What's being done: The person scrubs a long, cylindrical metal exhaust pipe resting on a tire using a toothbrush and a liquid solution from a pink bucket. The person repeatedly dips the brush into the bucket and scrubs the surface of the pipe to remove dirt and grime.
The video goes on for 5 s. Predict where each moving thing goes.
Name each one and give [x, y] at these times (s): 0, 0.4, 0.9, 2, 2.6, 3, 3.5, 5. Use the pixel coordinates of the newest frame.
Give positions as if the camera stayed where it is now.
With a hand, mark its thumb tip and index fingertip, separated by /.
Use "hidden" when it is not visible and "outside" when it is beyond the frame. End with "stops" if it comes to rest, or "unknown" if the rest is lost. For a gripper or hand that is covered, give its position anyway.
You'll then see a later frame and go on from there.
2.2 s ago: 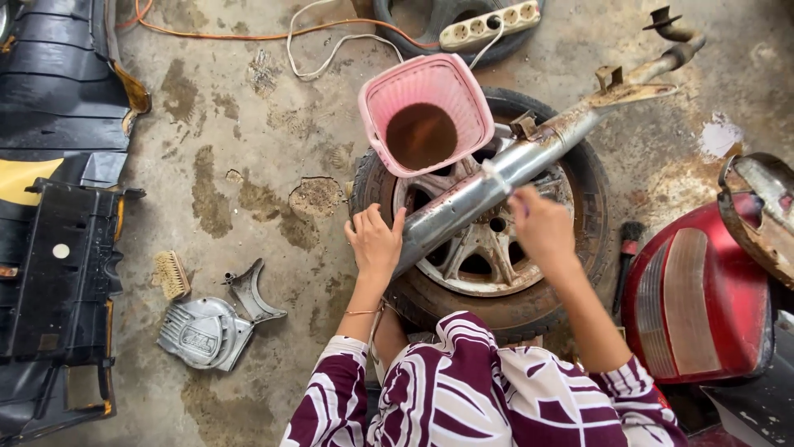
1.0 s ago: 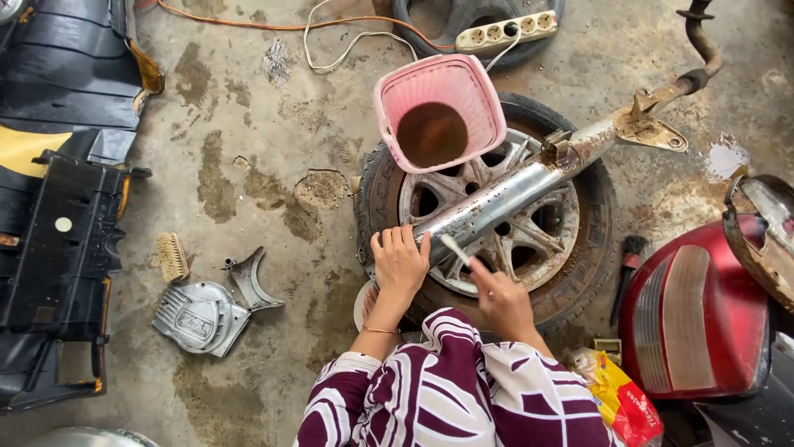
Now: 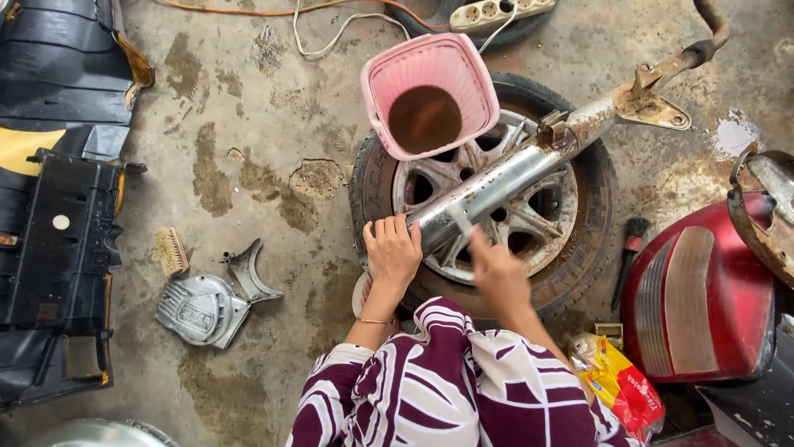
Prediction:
white toothbrush: [468, 230] [445, 242] [461, 229] [446, 237] [494, 199] [490, 198] [470, 219] [489, 214]
left hand: [417, 222]/[402, 218] [415, 219]/[401, 219] [409, 212]/[396, 214] [406, 213]/[399, 219] [411, 223]/[399, 217] [414, 229]/[402, 218] [413, 223]/[402, 217] [390, 202]/[388, 208]
right hand: [470, 250]/[465, 233] [457, 262]/[449, 246] [468, 247]/[463, 234] [460, 258]/[453, 240] [497, 221]/[498, 205] [495, 218]/[498, 203] [469, 235]/[468, 219] [486, 232]/[487, 216]

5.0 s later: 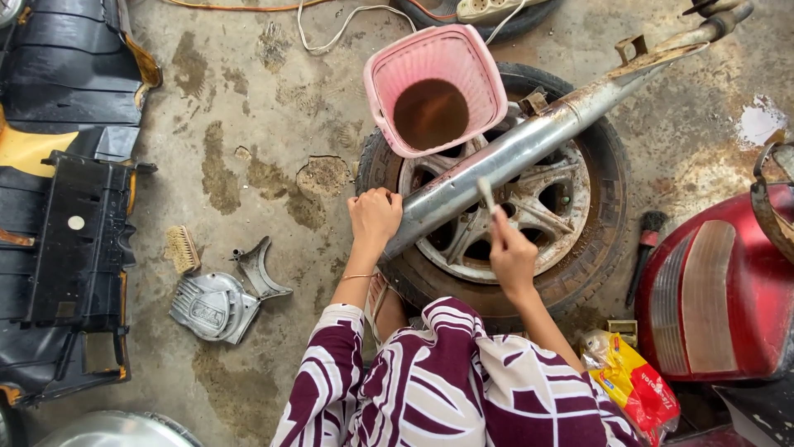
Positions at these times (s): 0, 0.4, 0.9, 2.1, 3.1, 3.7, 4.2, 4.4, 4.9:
white toothbrush: [491, 204] [504, 192] [477, 199] [443, 222] [486, 188] [453, 216] [452, 221] [494, 188] [461, 215]
left hand: [391, 194]/[390, 199] [391, 193]/[388, 197] [391, 193]/[391, 197] [396, 197]/[396, 206] [401, 204]/[399, 213] [409, 215]/[402, 211] [412, 217]/[402, 210] stops
right hand: [488, 222]/[489, 206] [503, 213]/[506, 195] [479, 220]/[476, 203] [457, 247]/[445, 223] [494, 209]/[488, 177] [464, 239]/[450, 210] [474, 242]/[451, 214] [499, 211]/[492, 178] [470, 236]/[459, 207]

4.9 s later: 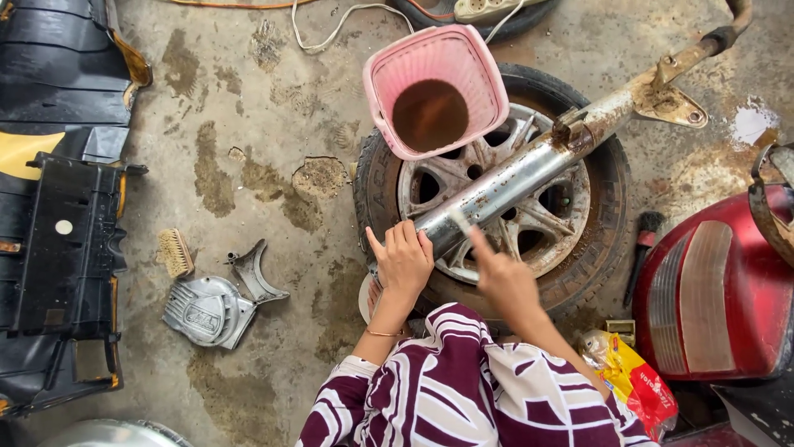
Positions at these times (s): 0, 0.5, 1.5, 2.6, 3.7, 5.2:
rusty chrome exhaust pipe: [573, 138] [573, 134] [569, 137] [559, 134] stops
white toothbrush: [468, 230] [449, 249] [470, 221] [495, 217] [518, 187] [427, 234]
left hand: [422, 231]/[410, 224] [418, 230]/[408, 224] [409, 215]/[403, 222] [398, 204]/[391, 207] stops
right hand: [477, 251]/[466, 222] [464, 274]/[453, 253] [475, 242]/[465, 219] [491, 237]/[486, 205] [518, 215]/[522, 187] [450, 261]/[435, 233]

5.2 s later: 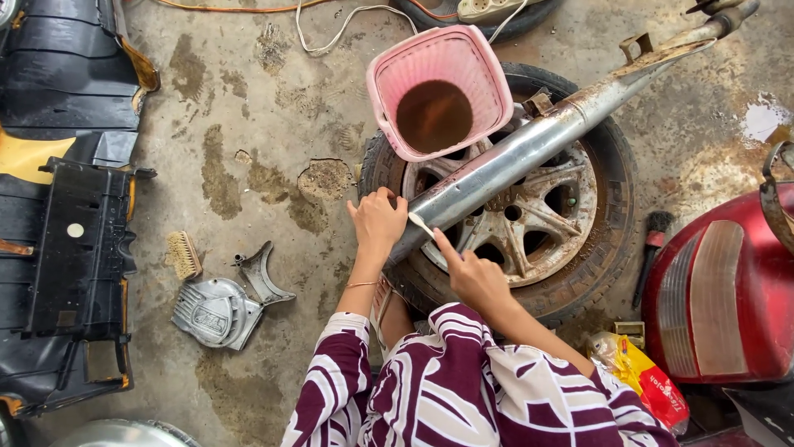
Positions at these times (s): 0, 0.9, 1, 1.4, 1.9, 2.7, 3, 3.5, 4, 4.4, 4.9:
rusty chrome exhaust pipe: [562, 125] [556, 126] [558, 128] [554, 127] [561, 129] [579, 128] [573, 125] [563, 123] [566, 116] [571, 120] [567, 130]
white toothbrush: [428, 231] [447, 233] [480, 210] [447, 222] [483, 197] [462, 214] [487, 116] [437, 124] [458, 235] [479, 212] [486, 188]
left hand: [398, 198]/[392, 201] [395, 198]/[391, 201] [395, 197]/[391, 200] [394, 197]/[388, 201] [399, 203]/[395, 210] [417, 222]/[408, 219] [414, 218]/[406, 220] [420, 214]/[405, 205] [413, 199]/[404, 203] [415, 200]/[405, 202] [417, 189]/[401, 180]
right hand: [452, 258]/[436, 230] [466, 251]/[450, 231] [482, 224]/[470, 196] [464, 242]/[445, 220] [492, 223]/[485, 190] [482, 241]/[464, 209] [495, 143]/[502, 130] [454, 134]/[460, 129] [473, 258]/[460, 235] [489, 234]/[476, 212] [506, 208]/[494, 196]

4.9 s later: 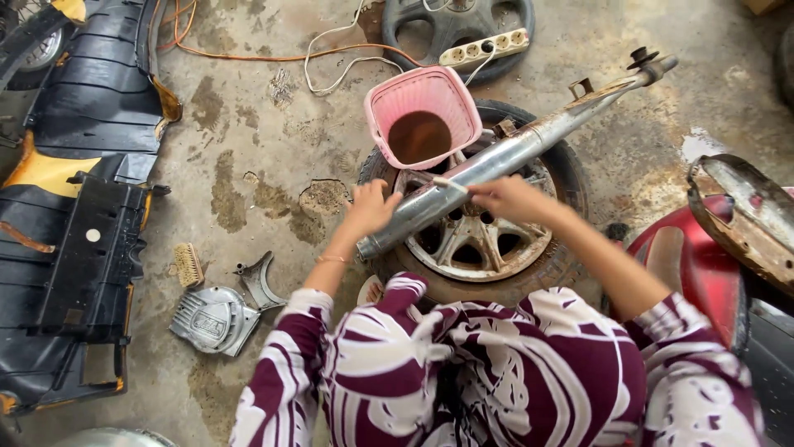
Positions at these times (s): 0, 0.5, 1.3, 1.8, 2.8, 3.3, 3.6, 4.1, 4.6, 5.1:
rusty chrome exhaust pipe: [527, 144] [531, 140] [525, 116] [517, 116] [529, 127] [534, 134] [528, 132] [530, 121] [540, 127] [539, 131]
white toothbrush: [458, 187] [469, 172] [483, 157] [458, 181] [478, 186] [445, 213] [441, 212] [476, 179] [497, 167] [465, 187]
left hand: [399, 193]/[385, 187] [438, 130]/[420, 129] [401, 181]/[396, 181] [397, 181]/[390, 179] [393, 198]/[390, 200] [402, 211]/[398, 211] [406, 210]/[398, 212] [419, 233]/[394, 205] [415, 233]/[401, 193] [415, 221]/[397, 172]
right hand: [475, 204]/[465, 196] [477, 185]/[484, 171] [489, 179]/[489, 174] [460, 204]/[458, 194] [485, 211]/[482, 194] [457, 231]/[453, 220] [453, 234]/[447, 222] [482, 199]/[486, 194] [504, 186]/[500, 180] [471, 207]/[467, 200]

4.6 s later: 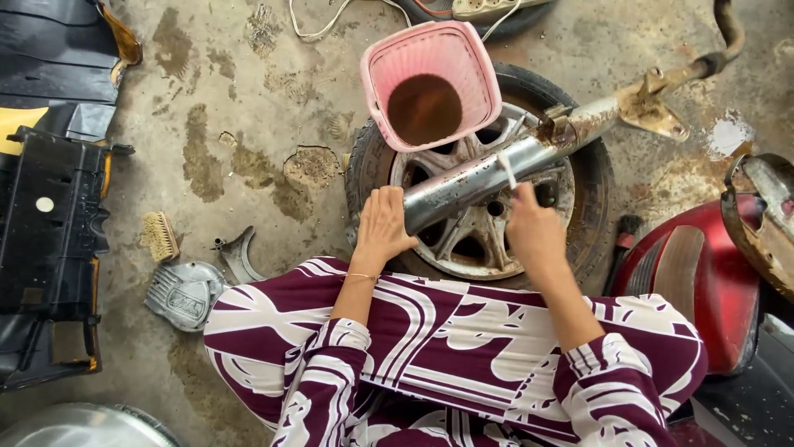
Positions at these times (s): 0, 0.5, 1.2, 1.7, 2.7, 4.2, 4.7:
rusty chrome exhaust pipe: [564, 135] [563, 141] [566, 138] [573, 139] [578, 144] [577, 141] [535, 161]
white toothbrush: [511, 179] [472, 198] [492, 181] [446, 212] [500, 180] [536, 184] [555, 202]
left hand: [412, 241]/[400, 199] [414, 230]/[398, 176] [425, 225]/[403, 186] [425, 228]/[406, 185] [426, 232]/[400, 182] [442, 211]/[412, 166] [445, 191]/[417, 148]
right hand: [517, 201]/[513, 193] [478, 222]/[474, 213] [492, 208]/[494, 198] [462, 238]/[450, 212] [503, 215]/[506, 193] [553, 211]/[552, 197] [582, 232]/[586, 208]

